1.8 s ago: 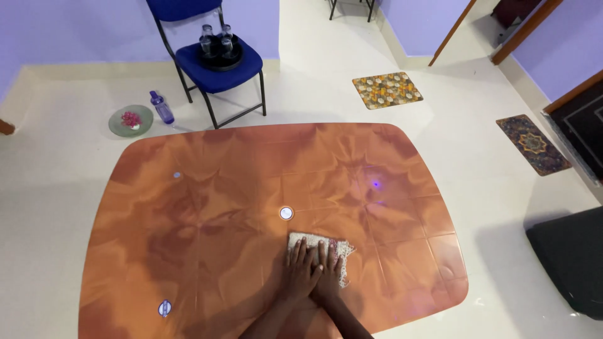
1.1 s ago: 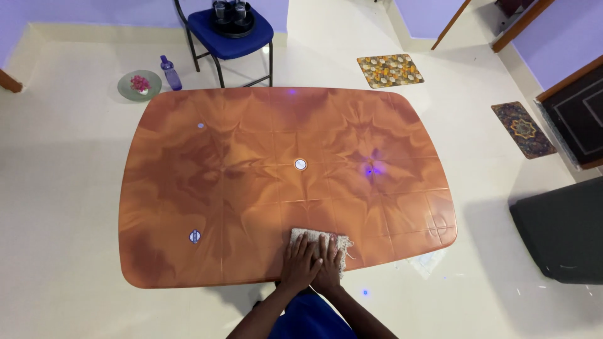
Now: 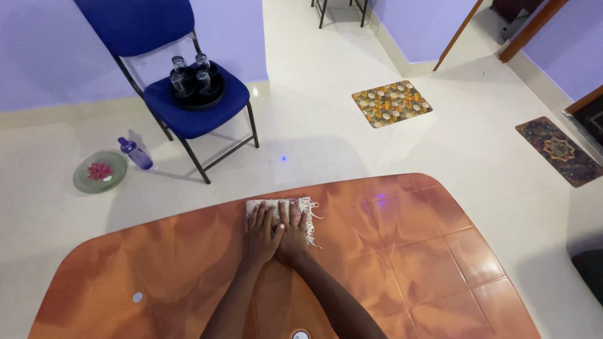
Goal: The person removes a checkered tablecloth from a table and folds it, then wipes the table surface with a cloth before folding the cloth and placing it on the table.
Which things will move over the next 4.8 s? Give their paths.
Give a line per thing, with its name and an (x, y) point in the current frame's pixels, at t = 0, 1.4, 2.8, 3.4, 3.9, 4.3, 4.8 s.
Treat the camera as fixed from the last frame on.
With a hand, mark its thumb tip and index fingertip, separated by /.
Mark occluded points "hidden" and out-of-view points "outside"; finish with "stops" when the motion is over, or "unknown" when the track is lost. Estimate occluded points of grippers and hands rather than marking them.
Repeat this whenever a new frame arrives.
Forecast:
small fringed wiping cloth: (279, 219) outside (271, 312) outside outside outside outside
left hand: (281, 226)/(272, 206) outside (274, 323)/(263, 298) outside outside outside outside/(204, 325)
right hand: (267, 237)/(272, 207) outside (257, 333)/(261, 297) outside outside outside outside/(211, 323)

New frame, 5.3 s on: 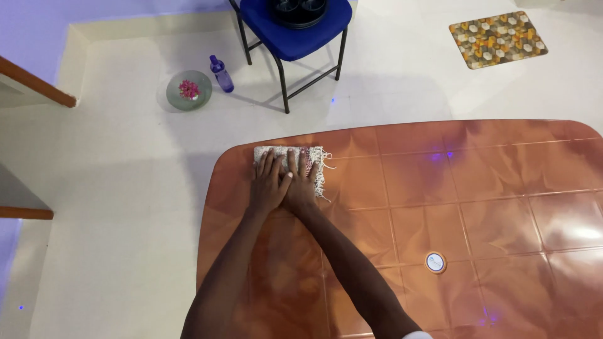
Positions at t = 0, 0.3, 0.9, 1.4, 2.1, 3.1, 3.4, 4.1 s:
small fringed wiping cloth: (289, 169) (290, 172) outside outside (271, 192) (265, 287) outside outside
left hand: (290, 175)/(280, 155) (290, 178)/(281, 158) outside outside (269, 199)/(261, 181) (264, 298)/(254, 275) outside outside
right hand: (275, 185)/(281, 157) (273, 192)/(280, 159) outside outside (259, 211)/(264, 182) (255, 310)/(257, 275) outside outside

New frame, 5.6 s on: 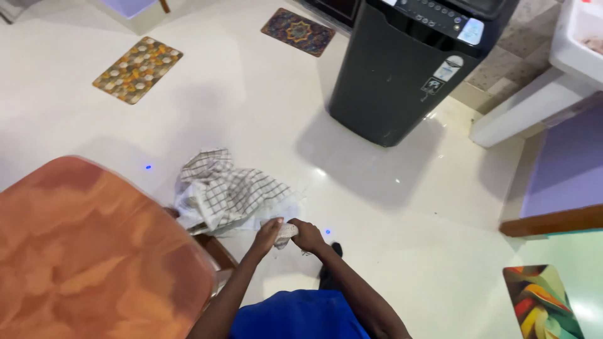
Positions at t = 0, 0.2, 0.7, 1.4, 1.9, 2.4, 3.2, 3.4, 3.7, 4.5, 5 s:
small fringed wiping cloth: (285, 234) (308, 232) (317, 132) (266, 15) (205, 3) (114, 7) outside outside outside outside outside
left hand: (280, 220)/(283, 219) (272, 207)/(284, 209) (300, 147)/(301, 149) (259, 44)/(255, 48) (204, 34)/(198, 41) (123, 41)/(116, 49) outside outside outside outside outside
right hand: (292, 235)/(290, 226) (308, 235)/(303, 226) (317, 147)/(313, 153) (274, 53)/(273, 59) (213, 37)/(213, 46) (131, 37)/(129, 45) outside outside outside outside outside

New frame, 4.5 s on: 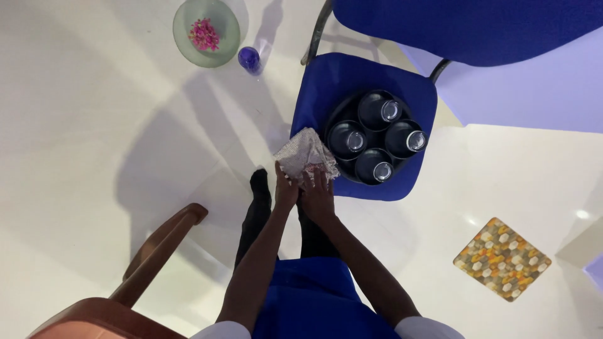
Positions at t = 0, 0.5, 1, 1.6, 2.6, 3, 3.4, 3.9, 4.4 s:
small fringed wiping cloth: (306, 158) (308, 211) (308, 211) hidden hidden hidden hidden hidden hidden
left hand: (294, 177)/(275, 161) (295, 227)/(298, 220) (316, 286)/(318, 281) outside outside outside outside outside outside
right hand: (300, 193)/(306, 172) (321, 241)/(331, 230) (314, 305)/(323, 299) outside outside outside outside outside outside

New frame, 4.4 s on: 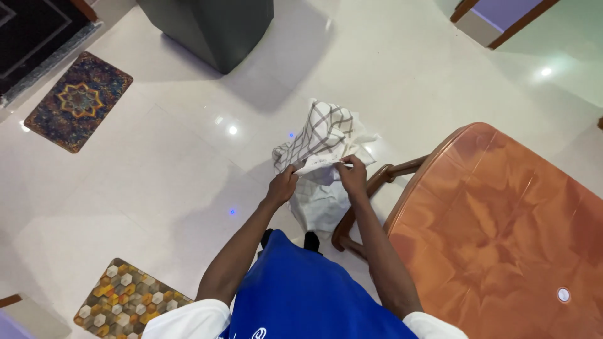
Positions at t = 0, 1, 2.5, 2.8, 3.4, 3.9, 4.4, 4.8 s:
white checkered tablecloth with lace trim: (322, 155) (317, 159) (306, 158) (303, 160) (299, 153) (303, 125) (326, 127) (342, 118)
left hand: (294, 176)/(294, 174) (306, 145)/(304, 145) (278, 161)/(289, 152) (274, 156)/(284, 146) (261, 129)/(265, 127) (246, 122)/(228, 106) (272, 153)/(269, 139) (292, 137)/(283, 121)
right hand: (335, 164)/(338, 164) (341, 158)/(335, 159) (303, 173)/(305, 149) (300, 174)/(297, 154) (341, 144)/(339, 139) (393, 121)/(390, 118) (399, 116)/(398, 114) (411, 100)/(411, 97)

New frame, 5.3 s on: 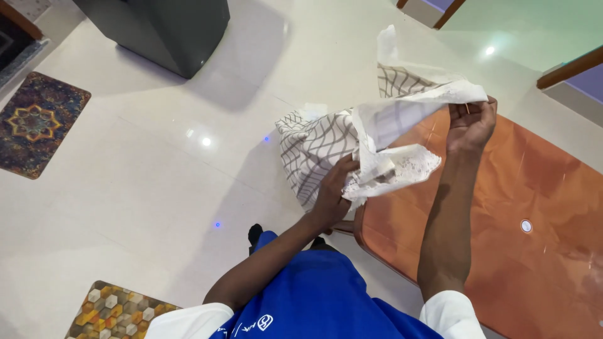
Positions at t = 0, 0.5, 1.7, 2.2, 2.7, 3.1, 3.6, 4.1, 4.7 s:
white checkered tablecloth with lace trim: (349, 141) (376, 135) (459, 164) (477, 211) (485, 227) (454, 219) (458, 195) (498, 190) (427, 188)
left hand: (360, 187)/(358, 163) (379, 218)/(395, 193) (488, 252)/(496, 244) (531, 319)/(536, 303) (505, 315)/(505, 302) (489, 295)/(481, 281) (481, 273)/(455, 274) (498, 245)/(471, 243) (478, 259)/(471, 265)
right hand: (486, 100)/(481, 93) (542, 87)/(529, 77) (561, 191)/(559, 181) (573, 256)/(569, 245) (507, 294)/(506, 282) (514, 270)/(514, 266) (540, 244)/(536, 240) (557, 224)/(553, 220) (476, 218)/(465, 206)

